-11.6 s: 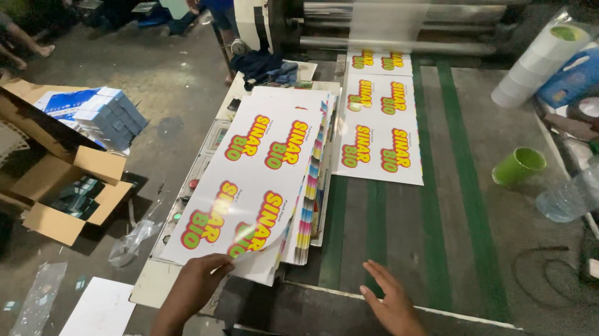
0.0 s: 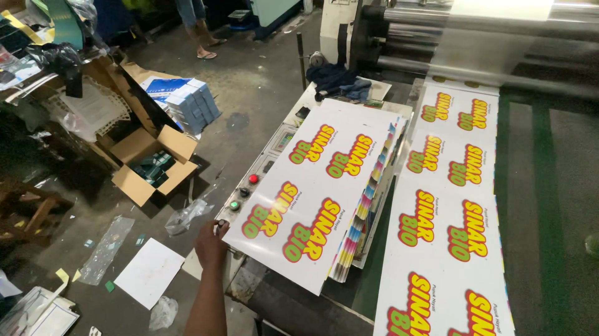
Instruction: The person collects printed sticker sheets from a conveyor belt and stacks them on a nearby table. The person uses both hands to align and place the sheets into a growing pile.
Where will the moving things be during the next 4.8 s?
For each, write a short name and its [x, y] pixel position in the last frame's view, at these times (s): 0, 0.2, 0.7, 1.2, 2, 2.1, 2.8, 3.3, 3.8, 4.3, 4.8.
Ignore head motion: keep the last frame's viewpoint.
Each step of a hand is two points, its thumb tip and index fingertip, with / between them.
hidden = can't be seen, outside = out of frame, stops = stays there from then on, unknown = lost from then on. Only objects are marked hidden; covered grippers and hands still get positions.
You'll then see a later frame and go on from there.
SINAR BIO printed sheet: hidden hidden hidden [478, 242] [488, 219] [486, 218] [488, 137] stops
left hand: [227, 224]/[217, 223] [227, 224]/[218, 223] [228, 224]/[221, 222] [231, 223]/[222, 221] [231, 224]/[220, 221] [231, 225]/[218, 221] [228, 225]/[221, 222] [227, 224]/[218, 220] [288, 278]/[281, 243] [289, 272]/[292, 258] [288, 268]/[287, 262]

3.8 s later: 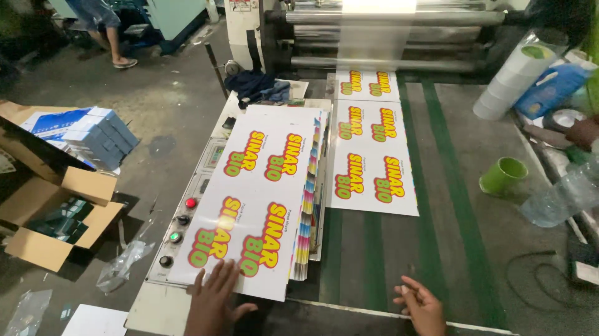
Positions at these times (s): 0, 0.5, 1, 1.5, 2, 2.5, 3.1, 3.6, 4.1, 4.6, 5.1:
SINAR BIO printed sheet: [251, 191] [256, 197] [257, 203] [252, 191] [291, 212] [373, 210] [372, 192] [370, 169] [372, 151] [364, 112] [364, 112]
SINAR BIO printed sheet: hidden hidden hidden [256, 218] [256, 218] [271, 195] [268, 199] [260, 196] [261, 193] [264, 194] [283, 209]
left hand: [245, 299]/[229, 266] [244, 293]/[244, 278] [242, 289]/[240, 283] [252, 271]/[249, 259] [331, 307]/[327, 294] [295, 314]/[289, 280] [280, 304]/[280, 290] [273, 292]/[272, 279] [276, 292]/[275, 280] [288, 286]/[288, 273] [340, 300]/[333, 280]
right hand: [405, 288]/[404, 280] [390, 290]/[388, 282] [367, 299]/[364, 289] [353, 292]/[349, 278] [348, 292]/[344, 285] [413, 306]/[413, 300] [401, 262]/[399, 261] [400, 251]/[405, 247] [374, 216]/[384, 200] [357, 251]/[358, 236] [355, 281]/[351, 281]

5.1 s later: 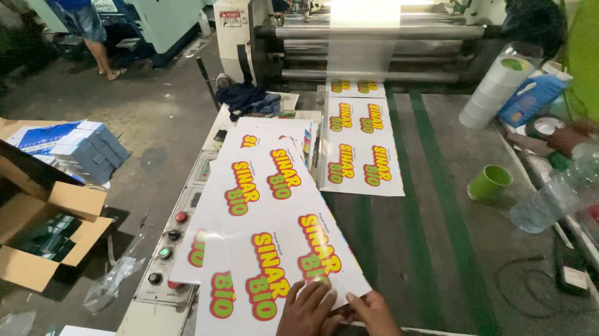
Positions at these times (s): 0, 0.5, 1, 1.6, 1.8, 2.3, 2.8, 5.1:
SINAR BIO printed sheet: [279, 222] [331, 230] [389, 230] [376, 228] [373, 220] [371, 194] [351, 111] [351, 111]
SINAR BIO printed sheet: [243, 257] [284, 277] [303, 248] [250, 224] [243, 222] [238, 219] [242, 220] [381, 240]
SINAR BIO printed sheet: hidden [242, 196] [242, 196] [242, 196] [242, 196] [242, 196] [242, 196] [255, 204]
left hand: [337, 314]/[330, 293] [277, 330]/[270, 296] [260, 328]/[266, 296] [225, 295]/[201, 271] [234, 298]/[211, 272] [259, 318]/[258, 301] [267, 309]/[267, 292] [263, 300]/[261, 284]
right hand: [351, 294]/[347, 293] [420, 303]/[416, 297] [453, 324]/[453, 315] [432, 325]/[430, 319] [420, 314]/[419, 310] [404, 267]/[404, 262] [392, 281]/[391, 274] outside

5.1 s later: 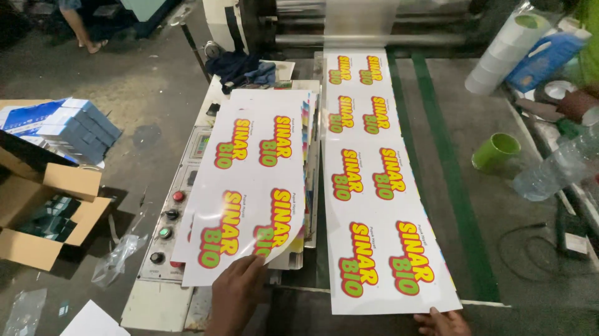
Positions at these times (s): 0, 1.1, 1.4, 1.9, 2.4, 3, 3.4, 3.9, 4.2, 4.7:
SINAR BIO printed sheet: [379, 213] [363, 184] [322, 116] stops
SINAR BIO printed sheet: [251, 182] [258, 187] [242, 187] [250, 190] [258, 197] [373, 212] [375, 220] [365, 220] [359, 221] [352, 203]
SINAR BIO printed sheet: hidden hidden hidden [225, 176] [225, 176] [254, 177] [238, 177] [243, 179] stops
left hand: [263, 275]/[260, 261] [262, 275]/[259, 266] [258, 274]/[253, 263] [311, 277]/[306, 267] [294, 278]/[288, 264] [265, 274]/[260, 251] [229, 250]/[232, 239] [256, 266]/[253, 256] stops
right hand: [435, 324]/[434, 312] [396, 253]/[394, 249] [395, 252]/[395, 247] [334, 276]/[328, 271] [365, 269]/[363, 266] [417, 301]/[418, 291] [422, 314]/[425, 306] [414, 319]/[415, 312] [405, 320]/[408, 312] [392, 285]/[391, 285]

